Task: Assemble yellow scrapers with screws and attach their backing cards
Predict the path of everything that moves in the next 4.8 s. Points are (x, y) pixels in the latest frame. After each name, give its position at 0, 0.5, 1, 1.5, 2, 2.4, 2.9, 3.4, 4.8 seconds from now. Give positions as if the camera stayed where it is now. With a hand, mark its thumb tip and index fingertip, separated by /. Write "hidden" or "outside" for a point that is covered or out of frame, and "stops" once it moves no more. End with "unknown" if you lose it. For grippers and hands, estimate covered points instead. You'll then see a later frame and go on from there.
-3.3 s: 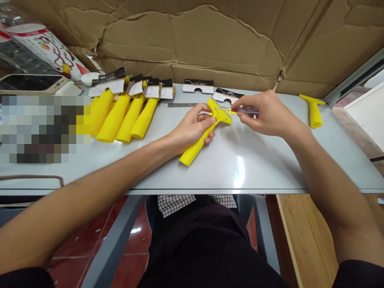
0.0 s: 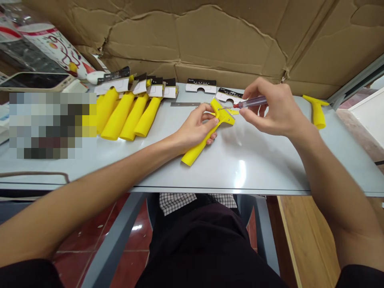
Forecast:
right hand: (241, 109)/(243, 103) (239, 105)/(245, 105) (238, 102)/(245, 103) (239, 102)/(250, 104) (238, 111)/(238, 107) (239, 102)/(243, 99) (240, 105)/(243, 100) (242, 109)/(242, 102) (241, 105)/(244, 107)

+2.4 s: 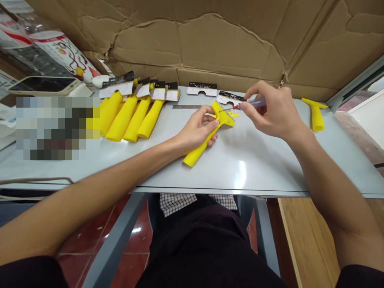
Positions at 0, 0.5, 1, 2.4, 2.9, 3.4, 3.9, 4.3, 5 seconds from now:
yellow scraper: (208, 135) (207, 135) (208, 135) (208, 136) (208, 135) (203, 123) (199, 118) (216, 115) (235, 112)
small purple-handled screwdriver: (248, 105) (248, 104) (248, 106) (249, 108) (243, 119) (253, 115) (254, 117) hidden hidden
left hand: (224, 122)/(216, 116) (225, 121)/(216, 116) (224, 121)/(215, 116) (223, 122)/(215, 116) (224, 122)/(215, 116) (217, 111)/(211, 106) (206, 100)/(200, 99) (224, 96)/(214, 98) (200, 104)/(199, 89)
right hand: (238, 105)/(243, 103) (240, 108)/(243, 104) (242, 111)/(242, 105) (241, 108)/(243, 110) (237, 122)/(236, 118) (252, 122)/(254, 122) (250, 122)/(252, 115) (213, 123)/(218, 127) (231, 112)/(238, 109)

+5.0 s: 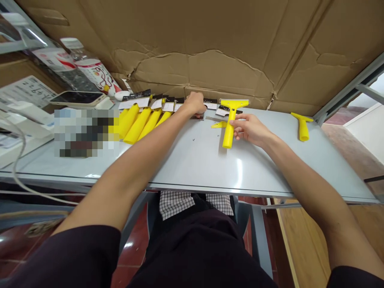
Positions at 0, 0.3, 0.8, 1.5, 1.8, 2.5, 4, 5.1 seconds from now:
yellow scraper: (231, 122) (229, 125) (230, 123) (236, 114) (250, 105) (245, 109) (231, 121) (227, 119)
black and white backing card: (206, 104) (206, 103) (203, 104) (217, 124) (215, 131) (220, 131) (219, 130) (222, 127)
left hand: (202, 115)/(201, 103) (206, 110)/(202, 95) (201, 109)/(194, 103) (213, 132)/(212, 122) (211, 137)/(212, 130) (212, 134)/(210, 129) (219, 133)/(212, 125) (218, 126)/(210, 113)
right hand: (227, 123)/(233, 120) (226, 126)/(230, 124) (226, 125)/(230, 121) (232, 120)/(236, 116) (244, 105)/(255, 105) (239, 111)/(247, 110) (222, 126)/(226, 125) (241, 109)/(250, 108)

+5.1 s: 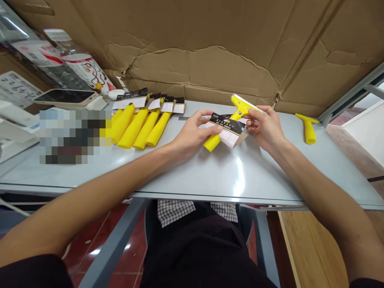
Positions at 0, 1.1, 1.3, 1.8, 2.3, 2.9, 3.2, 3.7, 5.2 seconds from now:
yellow scraper: (232, 122) (221, 142) (220, 144) (225, 147) (230, 141) (222, 148) (226, 155) (224, 158) (220, 158)
black and white backing card: (226, 130) (211, 116) (208, 117) (212, 124) (220, 116) (215, 124) (217, 128) (221, 134) (225, 133)
left hand: (223, 129)/(213, 114) (215, 121)/(199, 112) (209, 115)/(193, 107) (210, 116)/(202, 113) (195, 145)/(198, 139) (205, 114)/(207, 116) (211, 131)/(211, 122) (209, 130)/(208, 130) (227, 146)/(226, 144)
right hand: (246, 111)/(256, 109) (217, 144)/(222, 123) (216, 150)/(218, 126) (218, 148)/(212, 126) (221, 139)/(220, 117) (213, 146)/(215, 125) (219, 155)/(216, 132) (225, 141)/(225, 143) (231, 162)/(235, 145)

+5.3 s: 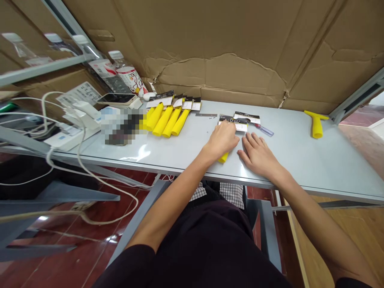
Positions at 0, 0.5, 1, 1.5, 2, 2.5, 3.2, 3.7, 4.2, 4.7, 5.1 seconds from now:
yellow scraper: (227, 146) (189, 124) (193, 126) (196, 129) (196, 130) (196, 125) (197, 118) stops
black and white backing card: (234, 124) (192, 105) (194, 105) (200, 110) stops
yellow scraper: (317, 124) (317, 124) (317, 124) (317, 124) (314, 122) (302, 150) (258, 161) (262, 143) (259, 142) (233, 140) (229, 135)
black and white backing card: (247, 118) (247, 118) (247, 118) (261, 118) (260, 116) stops
thin metal scraper blade: (206, 114) (206, 114) (212, 114) (228, 119) stops
left hand: (233, 135)/(233, 133) (197, 117)/(198, 114) (197, 117)/(197, 113) (199, 120)/(198, 115) (203, 119)/(199, 112) (212, 119)/(214, 115) (209, 132)/(222, 132) (223, 124)/(230, 124) (242, 126)/(234, 132) (229, 124)/(226, 114) (224, 118)/(221, 114)
right hand: (239, 151)/(242, 139) (239, 152)/(242, 140) (211, 126)/(212, 123) (232, 129)/(232, 127) (304, 117)/(314, 117) (297, 162)/(300, 156) (261, 180)/(256, 171) (277, 147)/(269, 143) (275, 150)/(270, 147) (238, 150)/(237, 148) (259, 121)/(252, 114)

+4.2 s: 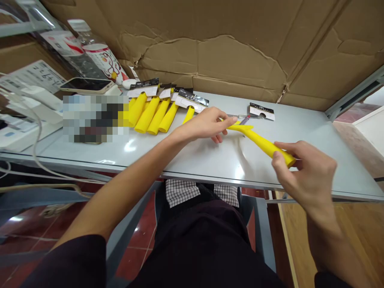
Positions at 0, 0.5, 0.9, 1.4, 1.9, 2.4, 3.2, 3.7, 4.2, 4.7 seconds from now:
small purple-handled screwdriver: (245, 120) (245, 120) (245, 120) (251, 116) (270, 112) (264, 126) (254, 126) (252, 126) stops
yellow scraper: (260, 142) (230, 138) (226, 132) (224, 129) (224, 130) (224, 134) (223, 139) (224, 139) (224, 140) (227, 137)
left hand: (241, 124)/(232, 129) (226, 120)/(223, 108) (220, 113)/(217, 109) (220, 109)/(215, 108) (221, 111)/(218, 108) (223, 114)/(223, 113) (222, 121)/(220, 113) (223, 122)/(222, 114) (224, 122)/(222, 115) (223, 119)/(221, 111)
right hand: (279, 153)/(273, 149) (236, 151)/(235, 147) (257, 117)/(250, 109) (248, 116)/(244, 114) (266, 110)/(265, 109) (262, 120)/(264, 122) (269, 127)/(275, 127) (267, 127)/(266, 128) (251, 128)/(247, 122) (252, 124)/(259, 119)

